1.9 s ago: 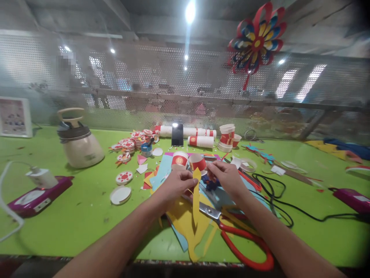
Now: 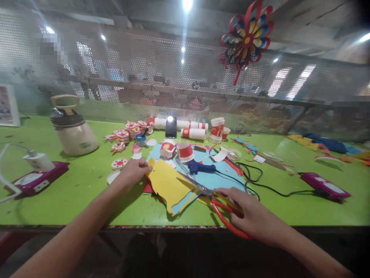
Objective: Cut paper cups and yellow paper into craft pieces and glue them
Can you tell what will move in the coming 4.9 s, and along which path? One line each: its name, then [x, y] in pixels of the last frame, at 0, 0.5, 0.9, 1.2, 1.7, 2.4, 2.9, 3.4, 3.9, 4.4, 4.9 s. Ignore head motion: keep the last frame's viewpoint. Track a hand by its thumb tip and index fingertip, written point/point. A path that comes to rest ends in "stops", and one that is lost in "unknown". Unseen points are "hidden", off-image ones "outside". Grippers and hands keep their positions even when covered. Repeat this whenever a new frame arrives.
narrow yellow paper strip: hidden [154, 158] [163, 165] [175, 174] [177, 200] [179, 205] [184, 214] [187, 217] [184, 217] [184, 208] [184, 208]
scissors with red and yellow handles: [209, 194] [210, 186] [211, 185] [210, 183] [199, 180] [209, 183] stops
right hand: [237, 213]/[215, 192] [233, 201]/[213, 185] [233, 197]/[214, 184] [228, 188]/[220, 183] [198, 180]/[194, 180] [188, 197]/[184, 193] [189, 227]/[185, 212] [192, 224]/[184, 213] [192, 208]/[191, 213] [212, 204]/[212, 213] [213, 197]/[210, 202]

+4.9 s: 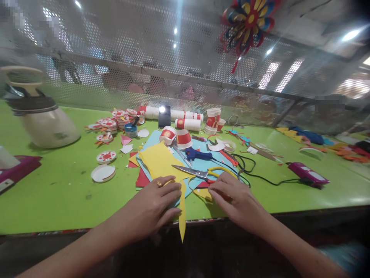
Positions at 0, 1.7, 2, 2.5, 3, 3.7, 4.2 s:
small blue paint jar: [131, 130] [130, 126] [145, 127] [157, 144] [165, 153] stops
black marker with blue-painted tip: [135, 121] [136, 119] [158, 116] [172, 141] [175, 131] [181, 135] [184, 132]
left hand: [180, 210]/[183, 196] [121, 125]/[124, 134] [145, 137]/[141, 124] [163, 159]/[164, 140] [163, 165]/[168, 148] stops
right hand: [212, 191]/[209, 195] [131, 120]/[134, 117] [145, 129]/[148, 116] [166, 149]/[168, 131] [178, 138]/[177, 134] [191, 137]/[188, 137] [201, 133]/[194, 131]

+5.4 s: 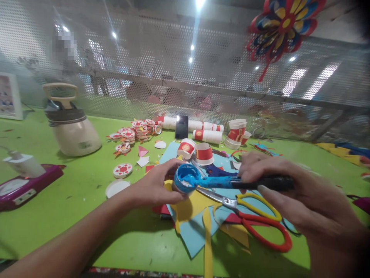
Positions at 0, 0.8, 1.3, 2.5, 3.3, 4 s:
small blue paint jar: [187, 178] [188, 179] [188, 178] [185, 174] [182, 173] [181, 173]
black marker with blue-painted tip: [240, 182] [242, 168] [229, 167] [234, 165] [239, 172] [233, 176]
left hand: [185, 196]/[191, 173] [186, 197]/[192, 174] [187, 189]/[186, 171] [188, 191]/[185, 171] [186, 191]/[183, 169] [184, 191]/[182, 170]
right hand: [258, 184]/[249, 183] [252, 154]/[251, 160] [238, 148]/[242, 167] [242, 152]/[244, 159] [251, 172]/[247, 164] [244, 186]/[237, 177]

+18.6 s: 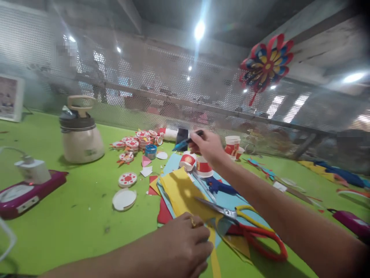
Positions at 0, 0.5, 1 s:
black marker with blue-painted tip: [188, 141] [158, 140] [163, 149]
right hand: [190, 133]/[189, 137] [155, 134]/[158, 134] [231, 240]/[229, 247]

